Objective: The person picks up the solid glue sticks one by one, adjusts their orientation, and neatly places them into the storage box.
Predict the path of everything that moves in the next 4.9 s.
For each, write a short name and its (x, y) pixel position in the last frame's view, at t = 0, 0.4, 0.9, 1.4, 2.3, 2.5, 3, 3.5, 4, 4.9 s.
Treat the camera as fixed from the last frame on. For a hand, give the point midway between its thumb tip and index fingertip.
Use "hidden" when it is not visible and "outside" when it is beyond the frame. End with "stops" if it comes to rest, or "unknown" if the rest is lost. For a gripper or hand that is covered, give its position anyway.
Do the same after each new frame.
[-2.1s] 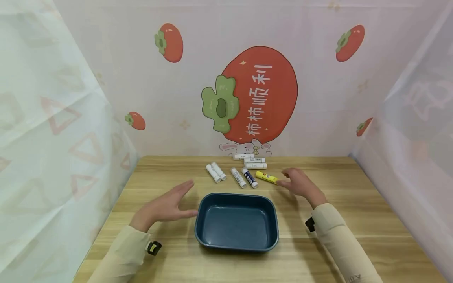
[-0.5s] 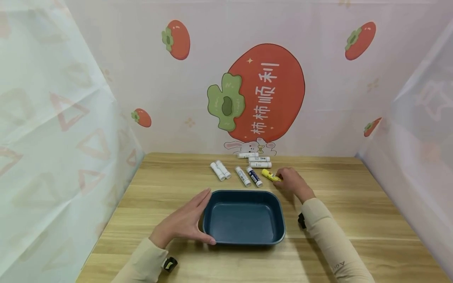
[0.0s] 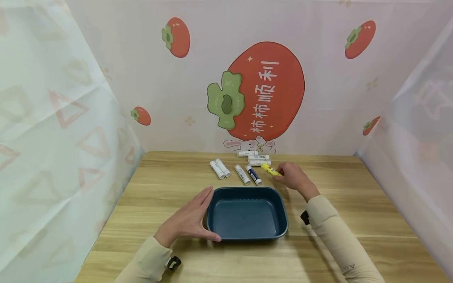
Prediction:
yellow glue stick: (270, 171) (270, 166) (267, 167) (261, 176) (242, 201) (236, 205) (229, 211) (224, 213) (220, 214) (218, 215)
right hand: (272, 177) (270, 174) (267, 175) (260, 183) (240, 207) (235, 211) (228, 218) (221, 221) (215, 225) (215, 228)

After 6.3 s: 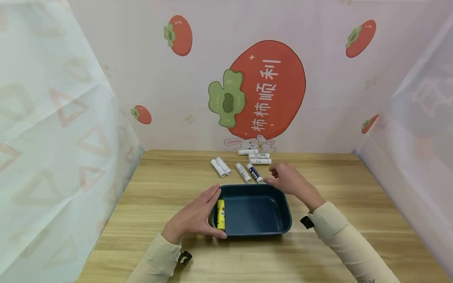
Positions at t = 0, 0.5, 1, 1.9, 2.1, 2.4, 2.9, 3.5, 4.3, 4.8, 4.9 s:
navy and white glue stick: (255, 173) (255, 173) (255, 173) (254, 173) (254, 172) (256, 173) (266, 169) (268, 167) (260, 178) (252, 189) (249, 192)
right hand: (264, 177) (263, 174) (260, 181) (255, 182) (258, 182) (260, 181) (269, 177) (271, 177) (261, 189) (253, 201) (250, 203)

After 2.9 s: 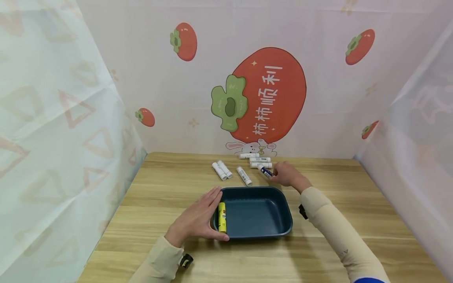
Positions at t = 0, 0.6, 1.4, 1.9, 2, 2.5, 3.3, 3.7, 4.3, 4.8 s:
navy and white glue stick: (267, 172) (269, 170) (260, 181) (252, 192) (250, 195) (240, 205) (232, 215) stops
right hand: (270, 181) (271, 181) (262, 192) (253, 204) (251, 205) (242, 218) (234, 228) (230, 230) (230, 230) (234, 227)

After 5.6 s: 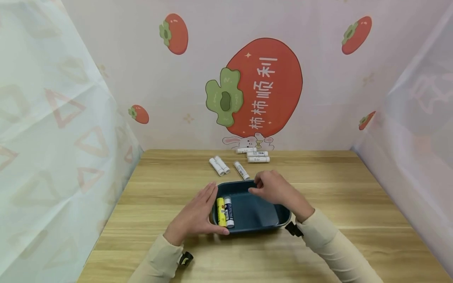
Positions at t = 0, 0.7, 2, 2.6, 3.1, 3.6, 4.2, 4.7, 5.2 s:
white glue stick: (241, 171) (241, 171) (241, 171) (240, 170) (244, 166) (247, 159) (246, 164) (246, 180) (244, 195)
right hand: (249, 190) (243, 172) (241, 173) (242, 174) (244, 169) (247, 165) (248, 174) (248, 190) (247, 207)

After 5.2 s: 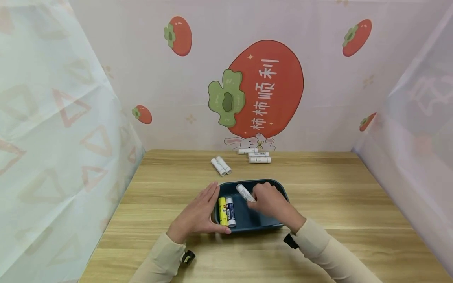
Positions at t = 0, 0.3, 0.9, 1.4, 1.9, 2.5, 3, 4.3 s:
white glue stick: (246, 194) (243, 201) (240, 208) (238, 210) stops
right hand: (249, 206) (246, 213) (240, 219) (236, 222) (239, 221) (239, 214) (241, 199) (229, 163)

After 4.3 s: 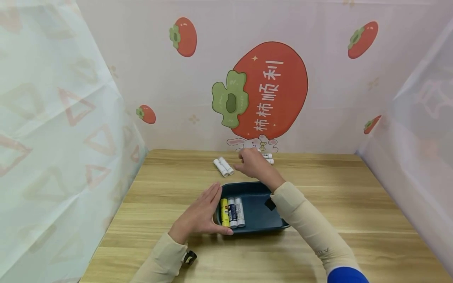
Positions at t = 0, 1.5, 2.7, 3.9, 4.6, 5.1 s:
white glue stick: (220, 167) (220, 167) (220, 167) (201, 174) (207, 169) (214, 159)
right hand: (232, 164) (228, 169) (233, 168) (205, 181) (210, 175) (216, 164)

